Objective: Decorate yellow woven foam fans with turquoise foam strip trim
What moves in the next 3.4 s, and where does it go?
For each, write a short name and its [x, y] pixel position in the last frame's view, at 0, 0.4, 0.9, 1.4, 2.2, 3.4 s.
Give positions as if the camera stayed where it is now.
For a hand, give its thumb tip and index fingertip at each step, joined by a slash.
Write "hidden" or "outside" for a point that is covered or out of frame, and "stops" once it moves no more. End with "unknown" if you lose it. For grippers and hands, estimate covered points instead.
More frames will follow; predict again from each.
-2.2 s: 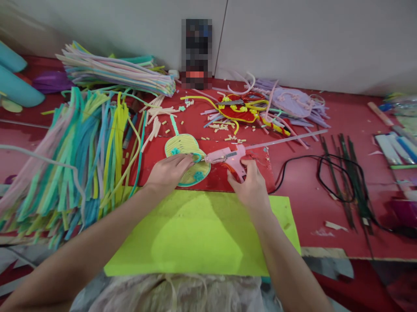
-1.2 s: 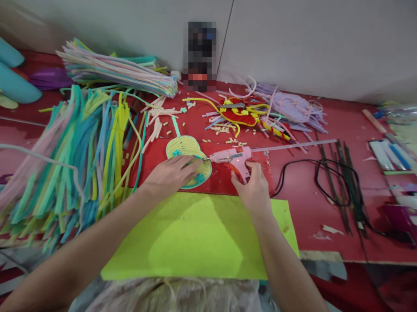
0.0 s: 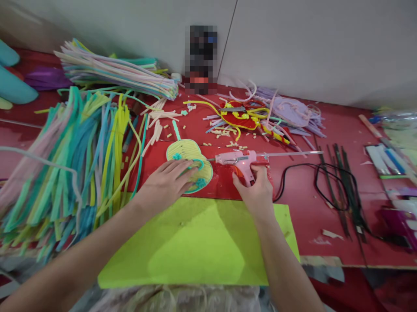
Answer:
pink hot glue gun: [242, 162] [242, 162] [253, 160] [284, 165] [282, 169] [282, 169]
left hand: [191, 183]/[198, 170] [189, 188]/[199, 172] [189, 188]/[199, 173] [189, 188]/[196, 174] [170, 172]/[201, 173] [169, 183]/[165, 166]
right hand: [235, 175]/[248, 168] [236, 175]/[249, 168] [246, 171]/[260, 167] [275, 169]/[290, 171] [211, 179]/[202, 166] [210, 177]/[200, 167]

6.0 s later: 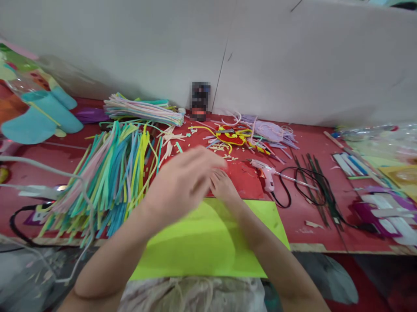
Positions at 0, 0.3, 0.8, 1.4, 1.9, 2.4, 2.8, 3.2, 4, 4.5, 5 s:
yellow woven fan with turquoise trim: [193, 174] [193, 174] [196, 163] [197, 150] [199, 151] [200, 153] [204, 159] [204, 159] [199, 154] stops
left hand: [211, 176]/[226, 173] [183, 159]/[177, 162] [194, 161]/[189, 144] [191, 151]/[185, 141] [202, 157]/[196, 149] [203, 159]/[197, 151] [207, 165]/[203, 156] [206, 164]/[203, 157] [201, 159]/[196, 152] stops
right hand: [210, 180]/[202, 173] [211, 180]/[203, 172] [217, 172]/[211, 164] [212, 159]/[209, 158] [211, 159]/[208, 157] [220, 156]/[213, 156] [217, 161]/[216, 163] [217, 161]/[215, 163] [215, 160]/[215, 166] [211, 162]/[209, 162] [210, 162]/[209, 161]

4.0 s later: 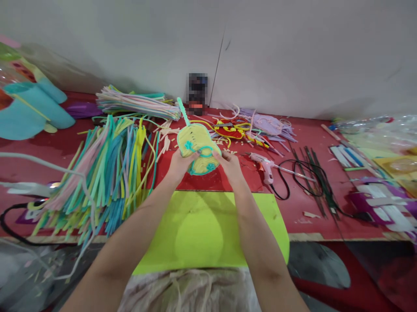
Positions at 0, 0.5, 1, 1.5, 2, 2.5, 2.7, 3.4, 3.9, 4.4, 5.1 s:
yellow woven fan with turquoise trim: [198, 148] [197, 147] [198, 147] [203, 154] [202, 170] [222, 108] [215, 111] [215, 112] [210, 111] [213, 113] [205, 113]
left hand: [200, 153]/[195, 145] [198, 151]/[193, 145] [201, 153]/[195, 144] [203, 160]/[200, 152] [181, 144]/[201, 158] [203, 156]/[206, 150] [206, 161]/[207, 156] [208, 161]/[206, 159] [208, 160]/[209, 156] [206, 160]/[208, 160] [207, 161]/[209, 161]
right hand: [214, 153]/[215, 159] [211, 155]/[209, 155] [209, 155]/[208, 155] [221, 150]/[216, 148] [217, 141]/[211, 135] [212, 146]/[207, 146] [208, 150]/[203, 150] [207, 150]/[204, 149] [206, 151]/[201, 149] [206, 151]/[201, 149] [220, 143]/[212, 142]

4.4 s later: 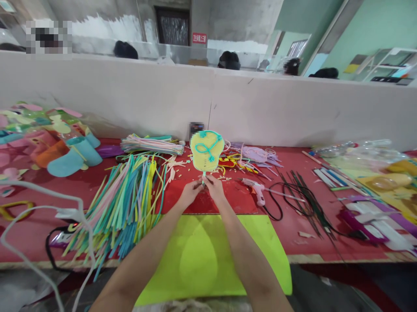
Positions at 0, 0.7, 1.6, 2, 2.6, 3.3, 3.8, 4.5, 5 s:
yellow woven fan with turquoise trim: [207, 151] [201, 151] [217, 160] [218, 160] [219, 160] [211, 163] [210, 164] [208, 164] [205, 165]
left hand: [204, 185]/[206, 186] [205, 186]/[206, 186] [210, 195]/[210, 197] [210, 195]/[210, 197] [210, 196]/[210, 198] [203, 183]/[203, 182] [202, 183]/[203, 182] [201, 183]/[201, 182] [197, 179]/[198, 178]
right hand: [203, 178]/[200, 177] [214, 172]/[208, 171] [223, 170]/[222, 174] [226, 169]/[223, 174] [224, 170]/[221, 169] [218, 171]/[215, 171] [217, 172]/[214, 173] [213, 173]/[212, 175] [211, 174]/[209, 173]

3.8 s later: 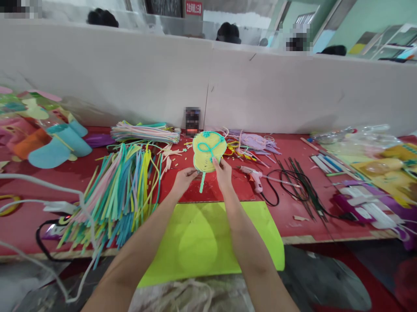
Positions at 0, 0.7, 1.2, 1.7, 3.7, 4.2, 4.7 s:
yellow woven fan with turquoise trim: [208, 152] [205, 152] [202, 153] [193, 150] [213, 140] stops
left hand: [200, 172]/[200, 170] [199, 171]/[199, 171] [195, 168]/[196, 167] [189, 165]/[190, 162] unknown
right hand: [215, 160]/[212, 162] [211, 161]/[210, 164] [209, 162]/[206, 161] [208, 163]/[199, 166] [206, 168]/[203, 169] stops

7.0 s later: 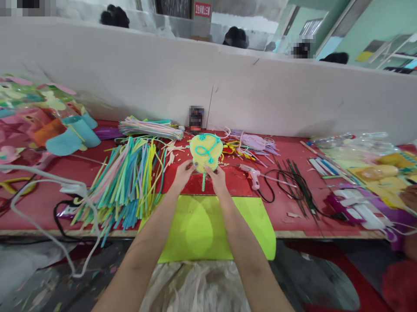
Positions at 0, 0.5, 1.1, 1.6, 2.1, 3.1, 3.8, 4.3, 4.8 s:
yellow woven fan with turquoise trim: [206, 153] [196, 147] [197, 148] [196, 149] [196, 149] [197, 146] [217, 152] [215, 157] [215, 146]
left hand: [197, 165]/[197, 162] [190, 160]/[190, 158] [193, 161]/[191, 158] [192, 160]/[190, 157] [192, 160]/[190, 158] [194, 163]/[195, 158] [198, 165]/[200, 162] [206, 155]/[203, 154] [188, 143]/[187, 145]
right hand: [206, 167]/[207, 167] [200, 172]/[194, 175] [197, 175]/[192, 176] [198, 174]/[195, 174] [197, 176]/[194, 176] [202, 170]/[201, 170] [221, 163]/[219, 162] [214, 161]/[206, 165] [210, 168]/[210, 165]

